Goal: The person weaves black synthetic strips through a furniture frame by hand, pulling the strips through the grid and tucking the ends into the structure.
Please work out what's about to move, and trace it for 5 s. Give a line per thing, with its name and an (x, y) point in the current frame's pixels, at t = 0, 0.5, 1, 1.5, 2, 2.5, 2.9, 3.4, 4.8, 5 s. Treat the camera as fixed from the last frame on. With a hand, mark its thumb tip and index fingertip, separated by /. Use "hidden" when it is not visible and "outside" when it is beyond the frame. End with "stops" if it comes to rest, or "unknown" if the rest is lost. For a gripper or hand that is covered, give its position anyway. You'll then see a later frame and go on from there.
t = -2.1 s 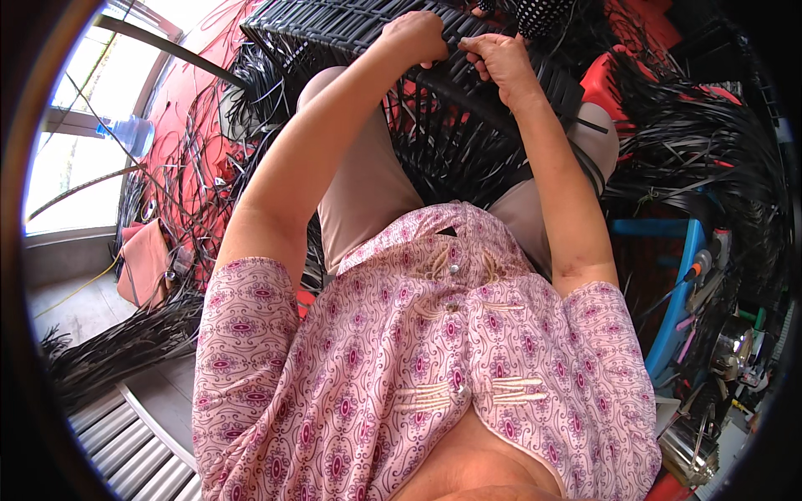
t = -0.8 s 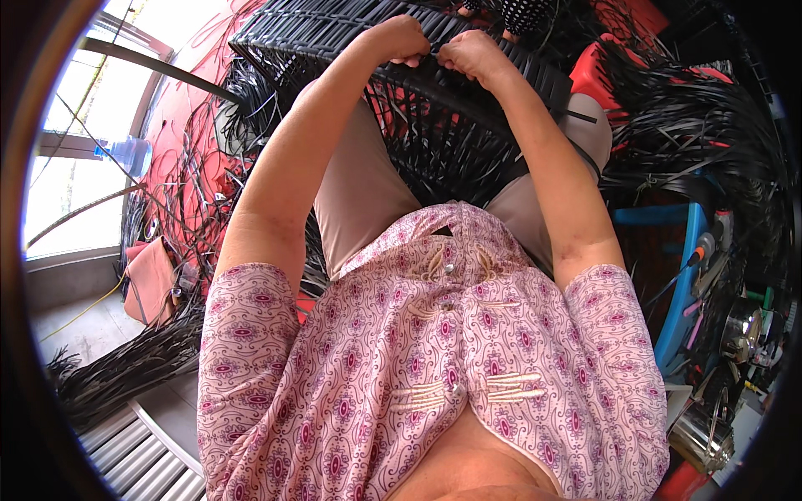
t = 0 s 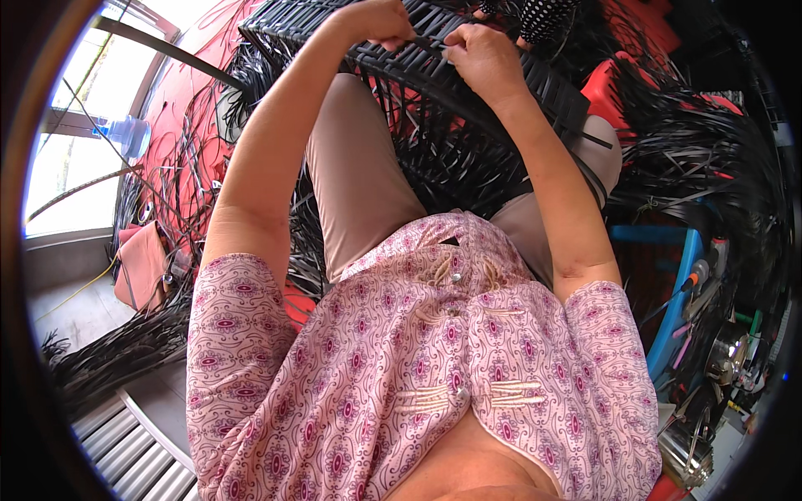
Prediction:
black synthetic weaving strip: (429, 41) (413, 7) (428, 44) (416, 44) (414, 44) (393, 5) (401, 26) (396, 35) (395, 35) (387, 27)
left hand: (412, 29)/(402, 35) (401, 13)/(398, 22) (413, 49)/(406, 50) (410, 47)/(402, 52) (404, 42)/(401, 47) outside (388, 32)/(381, 36) (382, 33)/(372, 41) (383, 38)/(385, 34) (375, 25)/(376, 26)
right hand: (448, 45)/(453, 33) (433, 9)/(430, 19) (431, 39)/(438, 49) (426, 47)/(429, 43) (419, 45)/(427, 36) outside (410, 16)/(413, 24) (402, 37)/(411, 40) (397, 39)/(409, 40) (389, 39)/(400, 30)

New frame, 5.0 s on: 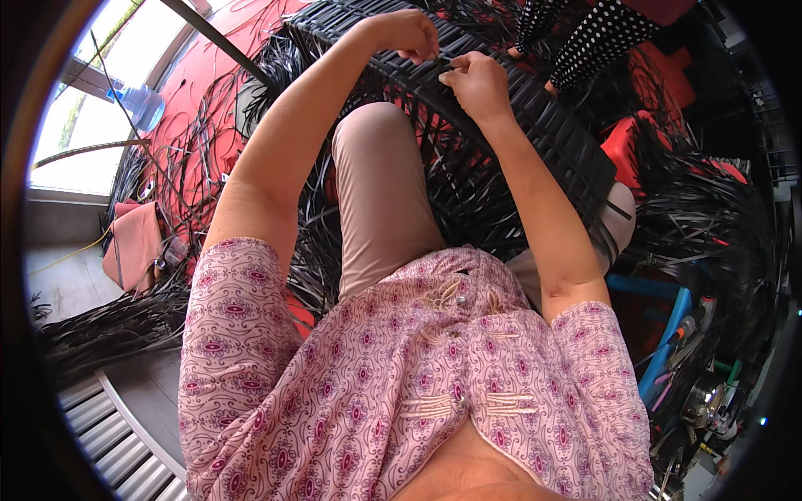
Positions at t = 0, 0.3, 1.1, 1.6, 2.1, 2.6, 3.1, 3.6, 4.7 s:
black synthetic weaving strip: (442, 60) (417, 29) (433, 56) (425, 53) (423, 54) (385, 5) (414, 29) (407, 39) (402, 41)
left hand: (431, 56)/(430, 56) outside/(398, 7) (422, 62)/(409, 58) (416, 56)/(411, 59) (415, 51)/(413, 55) outside (399, 39)/(391, 38) (394, 46)/(384, 46) (390, 38)/(390, 43)
right hand: (443, 74)/(454, 67) (431, 49)/(442, 42) (437, 53)/(442, 60) (435, 59)/(443, 65) (427, 61)/(435, 55) (396, 15)/(401, 9) (422, 20)/(419, 27) (412, 37)/(416, 43) (402, 41)/(403, 43)

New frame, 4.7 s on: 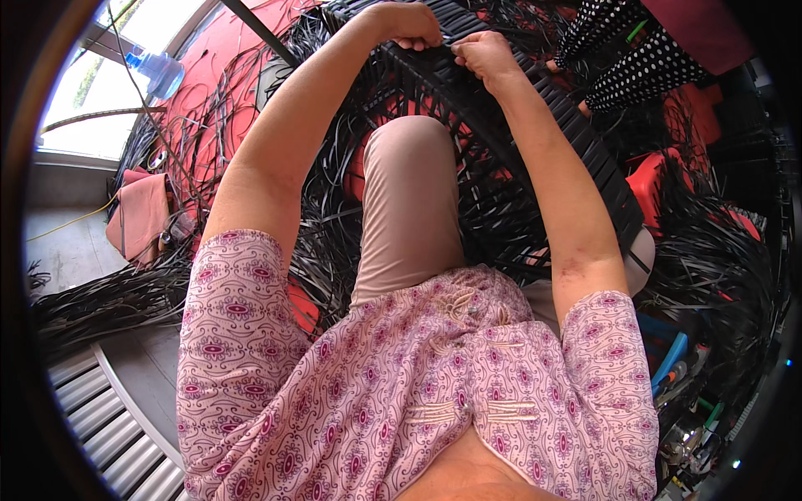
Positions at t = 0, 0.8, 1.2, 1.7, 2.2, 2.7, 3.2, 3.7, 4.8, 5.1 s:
black synthetic weaving strip: (447, 45) (450, 45) (445, 42) (438, 40) (419, 6) (429, 17) (432, 32) (427, 32) outside outside
left hand: (435, 40)/(433, 45) (437, 43)/(439, 49) (436, 44)/(439, 45) (427, 36)/(423, 41) outside (409, 8)/(407, 14) (419, 31)/(405, 32) (417, 28)/(405, 33) outside outside
right hand: (449, 46)/(449, 48) (455, 46)/(456, 50) (455, 45)/(447, 48) (448, 49)/(447, 43) outside (437, 15)/(436, 22) (436, 28)/(436, 34) (428, 36)/(434, 40) outside outside

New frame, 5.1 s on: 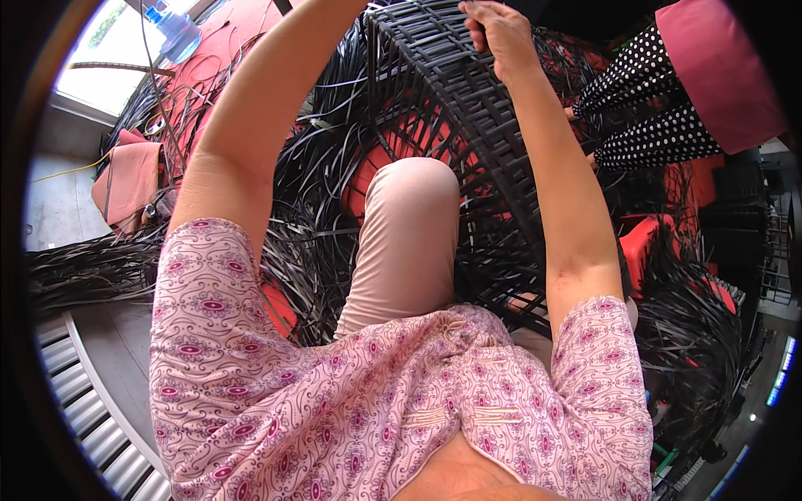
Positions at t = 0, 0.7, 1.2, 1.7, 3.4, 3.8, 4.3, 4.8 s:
black woven furniture frame: (516, 155) (516, 155) (516, 155) (516, 155) (512, 172) (523, 159) (526, 152) (531, 164)
black synthetic weaving strip: (459, 6) (454, 49) (451, 43) (451, 45) hidden hidden hidden hidden
left hand: outside (443, 45)/(428, 48) (442, 45)/(435, 49) (433, 48)/(443, 45) (382, 21)/(379, 25) (356, 38)/(352, 39) (345, 98)/(344, 97) (352, 102)/(351, 101)
right hand: (468, 8)/(464, 10) (460, 57)/(463, 63) (455, 53)/(460, 59) (456, 50)/(458, 49) (622, 287)/(617, 293) (628, 259)/(624, 253) (654, 213)/(657, 216) (655, 226)/(657, 235)

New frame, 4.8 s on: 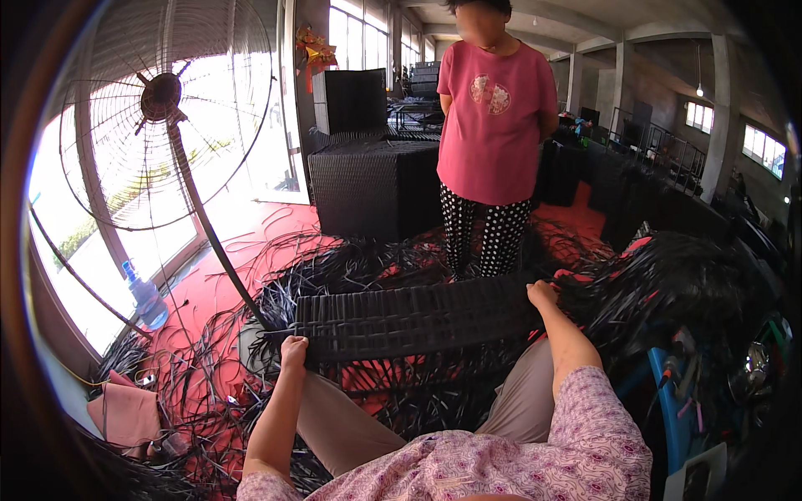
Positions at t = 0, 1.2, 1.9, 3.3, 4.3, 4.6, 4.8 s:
black woven furniture frame: (420, 321) (432, 344) (438, 335) stops
left hand: (306, 339)/(306, 339) (323, 379)/(320, 378) (346, 367)/(344, 364) (365, 403)/(363, 397) (350, 366)/(343, 369) stops
right hand: (529, 284)/(539, 286) (551, 279)/(560, 268) (364, 366)/(359, 366) (374, 341)/(368, 346) (369, 340)/(365, 344) (369, 342)/(364, 347) (364, 349)/(360, 351)

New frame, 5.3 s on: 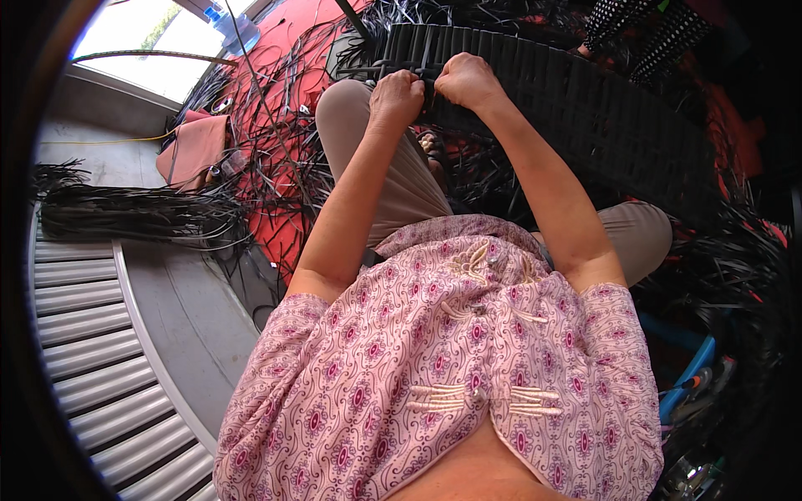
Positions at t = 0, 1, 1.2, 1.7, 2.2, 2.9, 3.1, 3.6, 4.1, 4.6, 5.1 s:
black woven furniture frame: (564, 110) (564, 110) (564, 110) (564, 110) (564, 110) (564, 110) (564, 110) (564, 90) (563, 103) stops
black synthetic weaving strip: (429, 81) (404, 64) (390, 63) (414, 70) (407, 77) (405, 81) (393, 80) (387, 74) (387, 73) (386, 73) (380, 86)
left hand: (420, 82)/(415, 83) (395, 69)/(395, 75) (380, 58)/(384, 62) (409, 81)/(394, 81) (397, 77)/(393, 77) (398, 82)/(397, 81) (384, 77)/(381, 80) (378, 62)/(379, 64) (378, 62)/(381, 64) (378, 64)/(379, 67) (372, 79)/(362, 78)
right hand: (443, 84)/(445, 81) (415, 70)/(417, 58) (397, 68)/(397, 64) (418, 61)/(419, 65) (417, 79)/(419, 81) (411, 79)/(413, 79) (405, 83)/(411, 75) (440, 105)/(442, 87) (448, 115)/(444, 93) (446, 120)/(447, 85) (444, 119)/(447, 86)

